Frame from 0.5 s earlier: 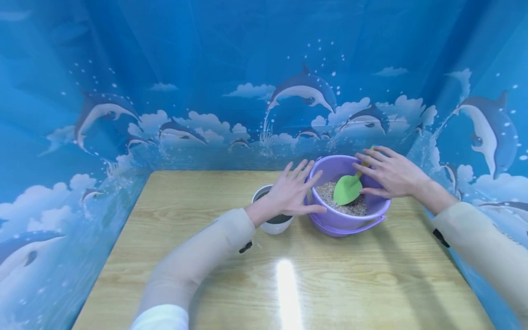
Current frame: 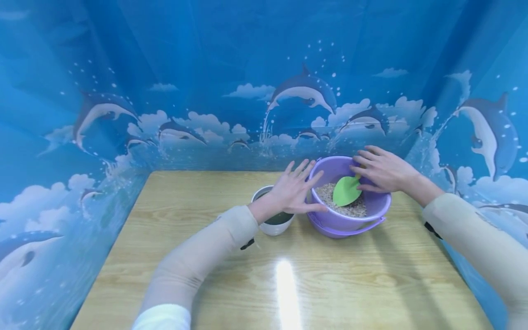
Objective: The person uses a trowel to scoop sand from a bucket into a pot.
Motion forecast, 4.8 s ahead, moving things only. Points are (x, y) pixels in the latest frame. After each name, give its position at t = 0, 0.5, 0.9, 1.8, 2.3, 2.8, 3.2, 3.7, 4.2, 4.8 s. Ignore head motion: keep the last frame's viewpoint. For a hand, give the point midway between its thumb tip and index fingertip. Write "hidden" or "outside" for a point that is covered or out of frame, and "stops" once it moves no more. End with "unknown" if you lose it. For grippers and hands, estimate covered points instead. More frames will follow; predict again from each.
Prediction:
green leaf-shaped trowel with yellow handle: (351, 184) (352, 185) (352, 185) (356, 177) (352, 175) (349, 174) (347, 181) (346, 188) (345, 193) (343, 199)
right hand: (354, 179) (357, 179) (355, 179) (360, 169) (358, 167) (352, 168) (351, 175) (349, 183) (349, 187) (346, 194)

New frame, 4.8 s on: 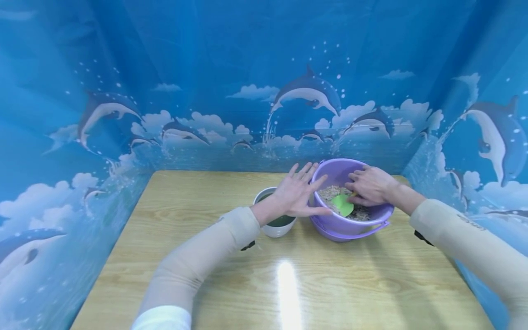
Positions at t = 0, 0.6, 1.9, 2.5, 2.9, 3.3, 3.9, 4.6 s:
green leaf-shaped trowel with yellow handle: (346, 202) (345, 204) (351, 194) (351, 192) (351, 190) (351, 188) (352, 185) (345, 184)
right hand: (350, 196) (348, 198) (358, 191) (360, 189) (360, 188) (358, 185) (361, 183) (355, 182)

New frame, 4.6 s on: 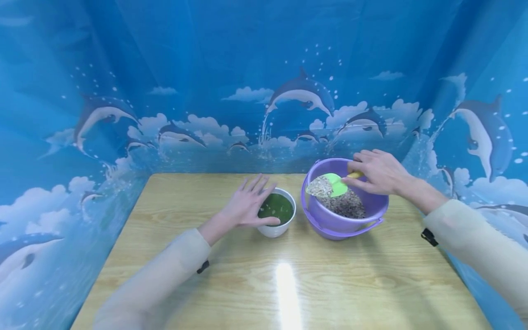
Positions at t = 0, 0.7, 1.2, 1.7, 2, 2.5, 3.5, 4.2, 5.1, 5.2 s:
green leaf-shaped trowel with yellow handle: (340, 182) (319, 187) (306, 192) (298, 191) (294, 192) (291, 190) (290, 186) (296, 186) (316, 180) (319, 179)
left hand: (276, 201) (267, 202) stops
right hand: (349, 180) (328, 183) (310, 186) (304, 185) (299, 185) (294, 183) (293, 177) (303, 178) (327, 175) (331, 174)

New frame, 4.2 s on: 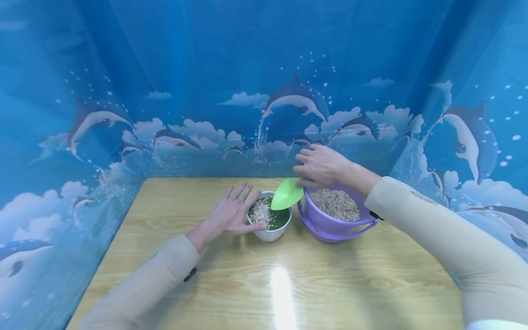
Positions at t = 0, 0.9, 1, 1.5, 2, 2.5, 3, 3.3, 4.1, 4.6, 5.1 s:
green leaf-shaped trowel with yellow handle: (292, 189) (312, 183) (315, 182) (332, 181) (343, 180) (348, 180) (347, 179) (347, 180) (345, 180) (343, 182) (342, 188)
right hand: (299, 181) (323, 178) (327, 177) (344, 177) (356, 176) (359, 175) (355, 174) (350, 174) (350, 169) (347, 171) (344, 181)

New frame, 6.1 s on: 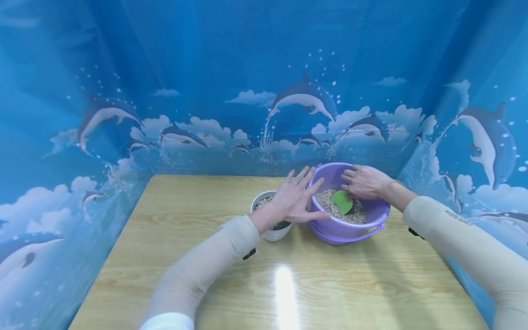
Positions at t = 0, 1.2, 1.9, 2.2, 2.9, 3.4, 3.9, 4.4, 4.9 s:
green leaf-shaped trowel with yellow handle: (346, 198) (341, 204) (343, 203) (344, 200) (345, 197) (346, 196) (347, 194) (349, 192) (350, 188)
right hand: (347, 194) (344, 201) (348, 199) (351, 196) (353, 194) (354, 192) (355, 192) (357, 190) (358, 186)

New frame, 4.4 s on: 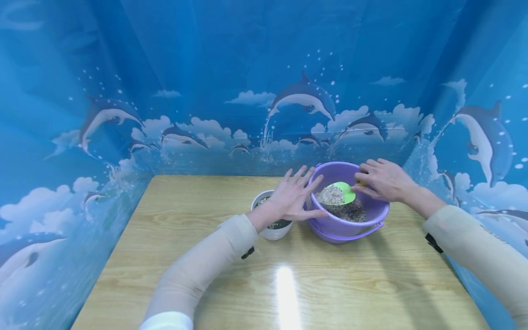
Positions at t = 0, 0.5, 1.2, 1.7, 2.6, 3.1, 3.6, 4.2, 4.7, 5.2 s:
green leaf-shaped trowel with yellow handle: (348, 191) (350, 187) (340, 183) (320, 185) (303, 188) (299, 189) (297, 186) (299, 181) (305, 180) (315, 178)
left hand: (323, 194) (311, 194) (277, 204) (267, 206) stops
right hand: (356, 189) (357, 185) (347, 179) (329, 181) (309, 184) (303, 184) (301, 180) (303, 175) (314, 174) (328, 171)

